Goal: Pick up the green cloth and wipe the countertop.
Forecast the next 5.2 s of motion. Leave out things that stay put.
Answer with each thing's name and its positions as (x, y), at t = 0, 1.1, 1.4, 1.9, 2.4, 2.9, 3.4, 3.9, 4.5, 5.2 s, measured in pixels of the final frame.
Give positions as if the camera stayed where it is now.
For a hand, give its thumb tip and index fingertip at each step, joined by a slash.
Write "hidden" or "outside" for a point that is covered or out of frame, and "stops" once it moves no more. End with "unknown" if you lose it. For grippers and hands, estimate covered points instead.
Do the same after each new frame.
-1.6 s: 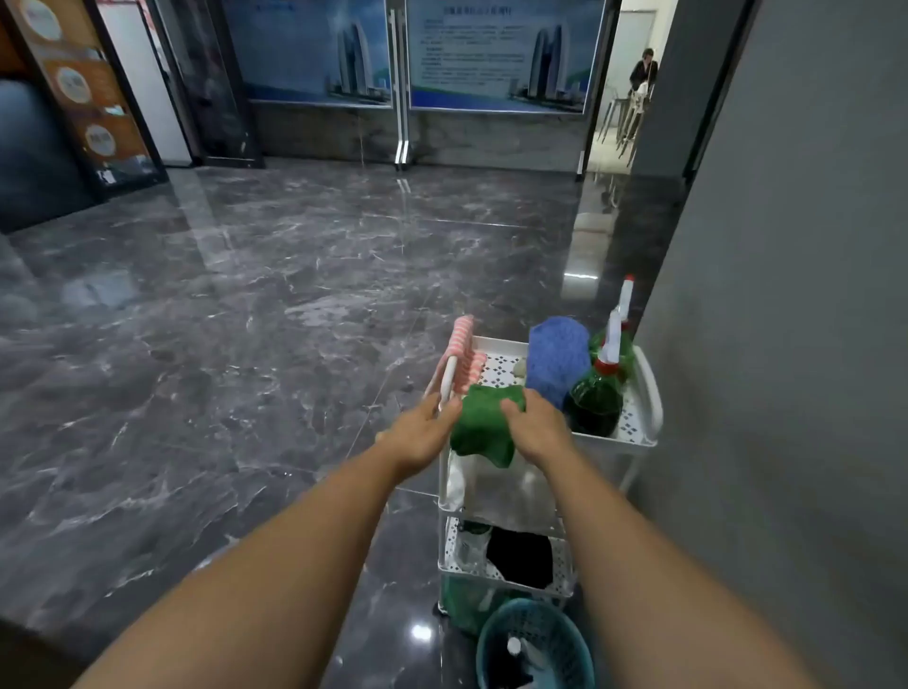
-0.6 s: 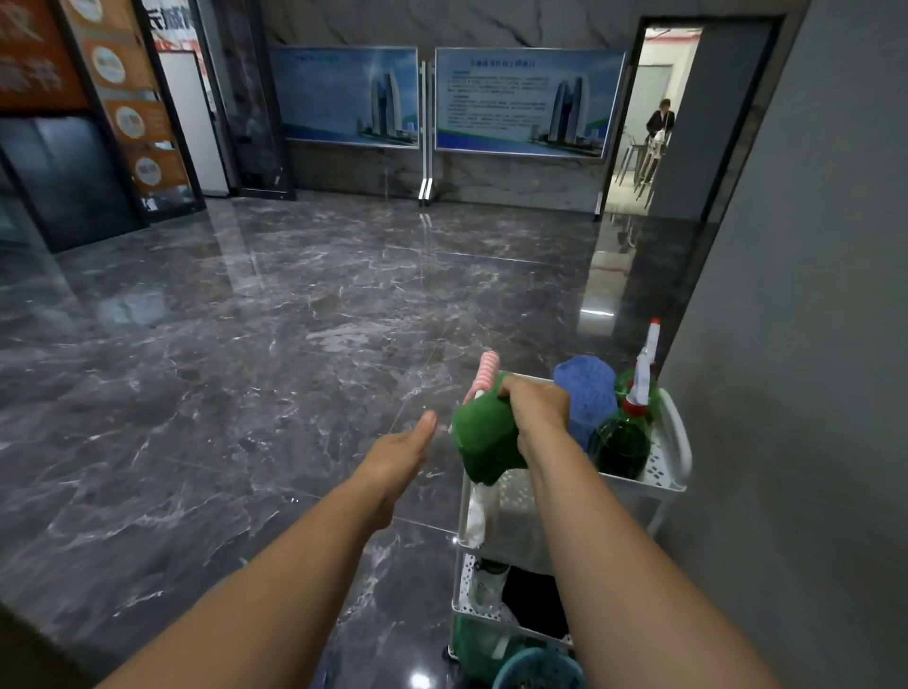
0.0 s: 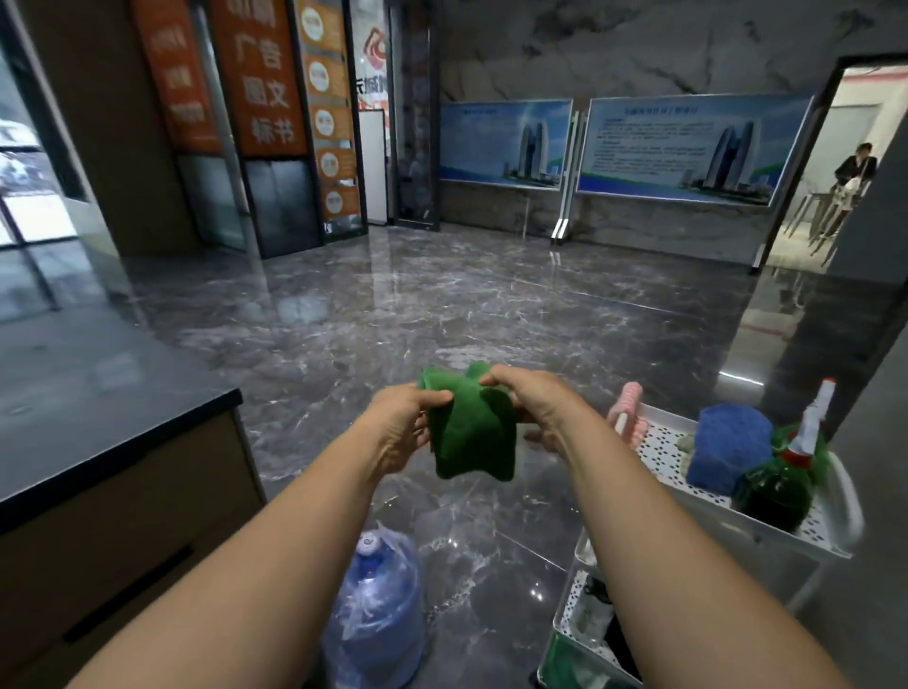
green cloth: (471, 422) outside outside outside outside outside outside outside outside outside
left hand: (451, 404)/(455, 393) outside outside outside outside outside outside outside outside outside
right hand: (479, 383)/(482, 391) outside outside outside outside outside outside outside outside outside

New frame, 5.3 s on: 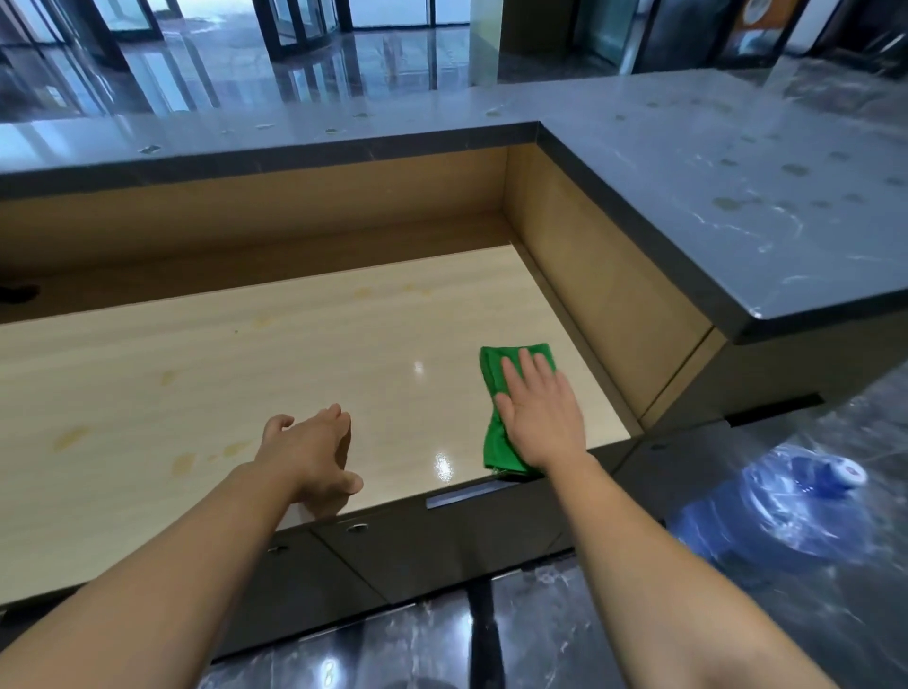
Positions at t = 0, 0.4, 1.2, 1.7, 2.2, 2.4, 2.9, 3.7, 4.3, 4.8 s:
green cloth: (521, 409) (490, 425) (534, 398) (371, 370) (494, 289) (460, 290) (397, 287) (363, 267) (485, 247) (391, 267)
left hand: (365, 470)/(350, 426) (365, 472)/(345, 423) (362, 473)/(352, 414) (323, 357)/(298, 305) (355, 329)/(323, 276) (357, 329)/(315, 271) (352, 318)/(316, 257) (350, 318)/(325, 280) (351, 318)/(327, 272) (349, 318)/(324, 270)
right hand: (501, 391)/(509, 352) (463, 401)/(499, 367) (507, 378)/(533, 346) (333, 362)/(333, 324) (470, 275)/(480, 250) (437, 271)/(459, 249) (375, 276)/(375, 252) (335, 257)/(333, 237) (464, 238)/(476, 216) (371, 253)/(376, 256)

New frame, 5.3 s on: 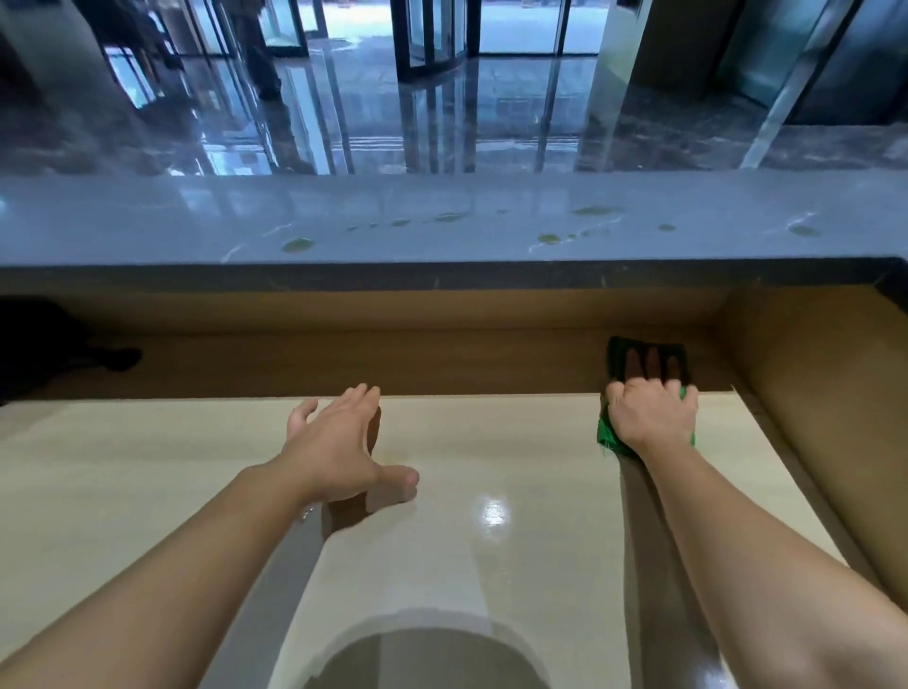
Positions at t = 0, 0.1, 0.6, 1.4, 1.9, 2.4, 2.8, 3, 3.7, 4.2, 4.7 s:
green cloth: (645, 396) (628, 392) (361, 383) (508, 400) (357, 421) (337, 459) (487, 475) (425, 484) (374, 488) (404, 529) (322, 564)
left hand: (424, 469)/(380, 380) (376, 466)/(338, 387) (235, 532)/(241, 447) (240, 587)/(239, 442) (241, 580)/(220, 436) (204, 673)/(157, 504) outside/(108, 564) outside/(114, 577) outside/(123, 602) outside/(124, 610) outside/(122, 592)
right hand: (619, 379)/(634, 370) (599, 375)/(623, 352) (331, 376)/(342, 336) (482, 385)/(498, 365) (325, 403)/(355, 371) (308, 451)/(319, 403) (462, 465)/(488, 422) (389, 466)/(435, 430) (341, 485)/(352, 431) (371, 505)/(414, 458) (280, 566)/(298, 496)

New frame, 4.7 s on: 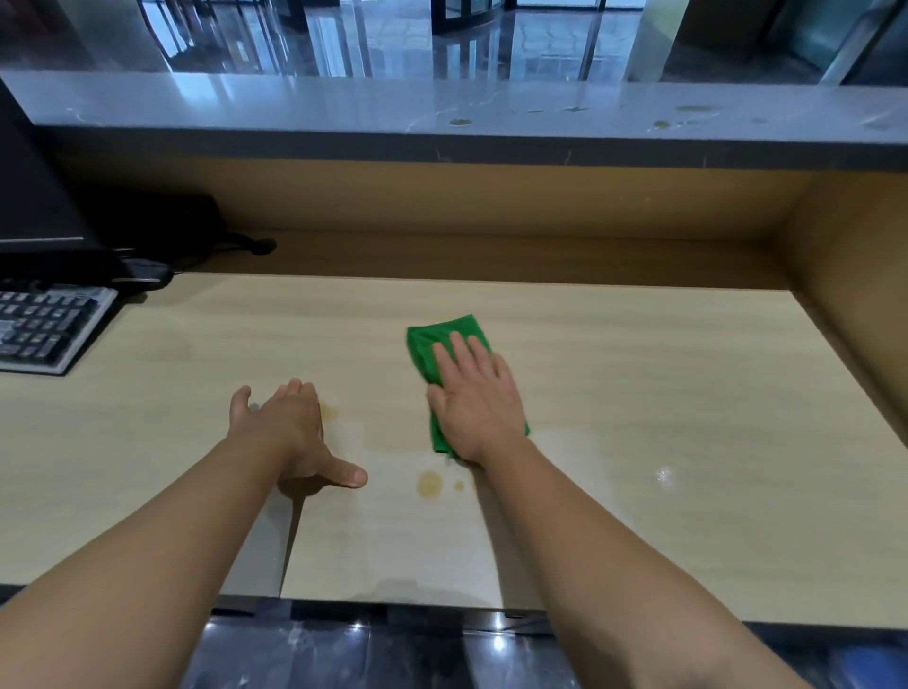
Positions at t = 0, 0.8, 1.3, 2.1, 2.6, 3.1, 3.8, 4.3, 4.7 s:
green cloth: (461, 385) (427, 430) (552, 458) (409, 477) (670, 505) (408, 509) (567, 476) (269, 437) (306, 435)
left hand: (372, 477)/(308, 399) (352, 519)/(267, 401) (355, 531)/(268, 428) (354, 535)/(267, 427) (351, 534)/(269, 433) (353, 531)/(271, 429) (353, 532)/(278, 419) (208, 530)/(167, 444) (190, 532)/(152, 458)
right hand: (433, 380)/(439, 337) (392, 416)/(440, 377) (517, 444)/(545, 401) (364, 474)/(396, 420) (633, 491)/(660, 446) (362, 500)/(402, 444) (528, 451)/(573, 417) (219, 434)/(242, 386) (269, 442)/(279, 390)

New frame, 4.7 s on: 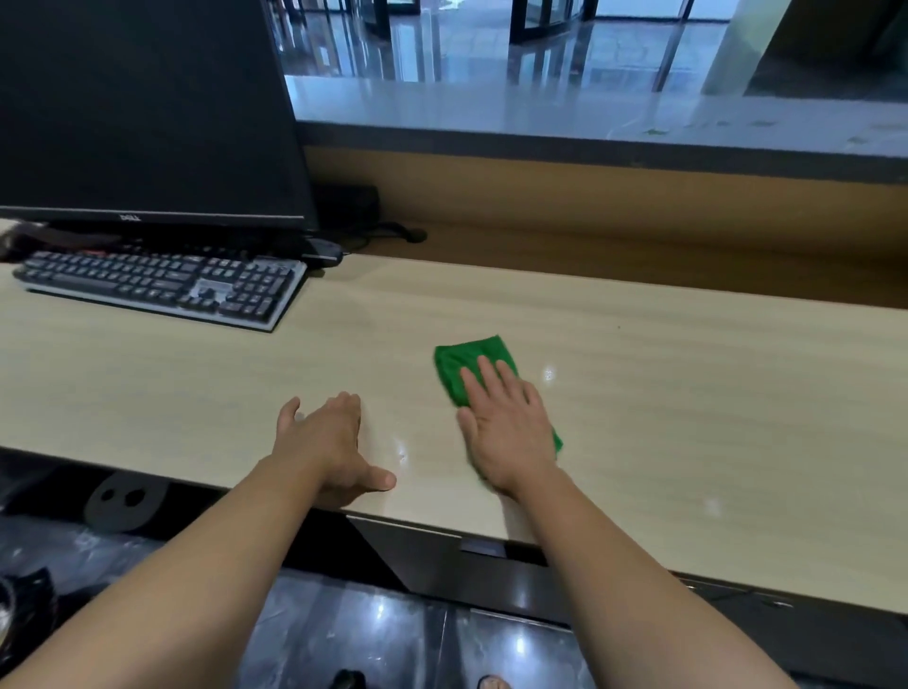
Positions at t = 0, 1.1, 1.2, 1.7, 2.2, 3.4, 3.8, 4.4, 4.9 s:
green cloth: (491, 402) (480, 452) (530, 459) (464, 443) (478, 323) (567, 263) (508, 285) (616, 310) (558, 336)
left hand: (399, 473)/(357, 408) (353, 485)/(337, 410) (366, 487)/(350, 412) (336, 458)/(350, 406) (386, 365)/(380, 337) (435, 305)/(431, 259) (430, 319)/(425, 264) (494, 343)/(478, 281) (467, 360)/(455, 296)
right hand: (462, 404)/(465, 361) (448, 464)/(456, 413) (496, 459)/(507, 410) (421, 436)/(435, 394) (456, 325)/(452, 296) (545, 259)/(549, 237) (478, 277)/(487, 255) (595, 298)/(604, 275) (528, 323)/(550, 295)

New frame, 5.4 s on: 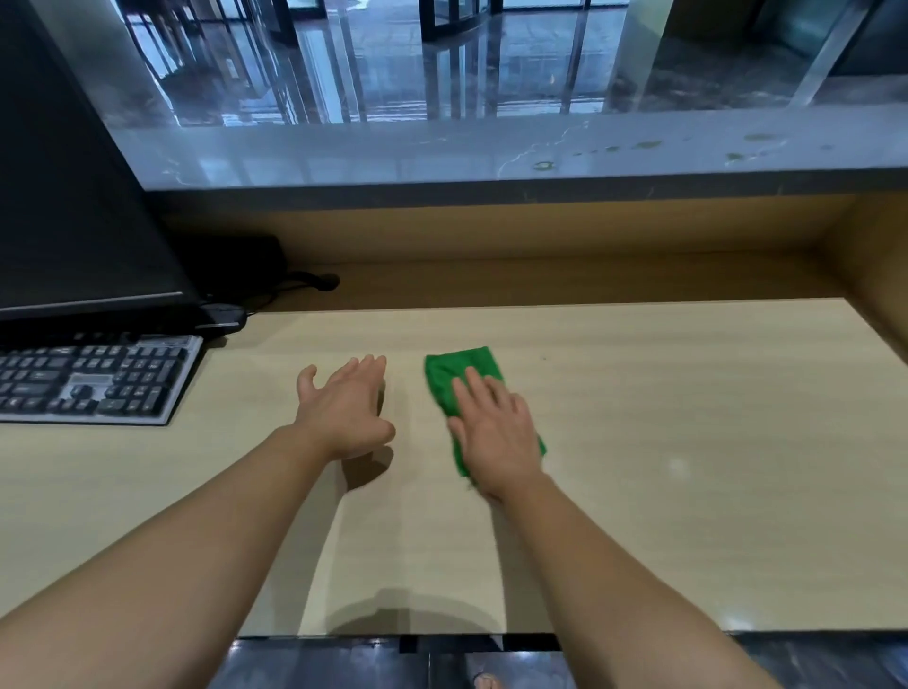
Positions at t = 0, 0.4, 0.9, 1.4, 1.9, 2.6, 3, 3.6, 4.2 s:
green cloth: (478, 411) (587, 399) (481, 462) (489, 320) (551, 185) (465, 164) (389, 157) (260, 154) (460, 142)
left hand: (383, 426)/(379, 350) (455, 407)/(426, 351) (415, 396)/(382, 336) (371, 303)/(327, 222) (413, 225)/(366, 162) (317, 202)/(261, 139) (262, 206)/(245, 157) (246, 207)/(243, 157) (257, 209)/(245, 163)
right hand: (452, 413)/(457, 374) (555, 391)/(578, 358) (463, 472)/(468, 449) (499, 290)/(490, 290) (566, 137)/(551, 144) (427, 135)/(440, 128) (342, 128)/(344, 115) (224, 138)/(217, 122) (427, 123)/(435, 109)

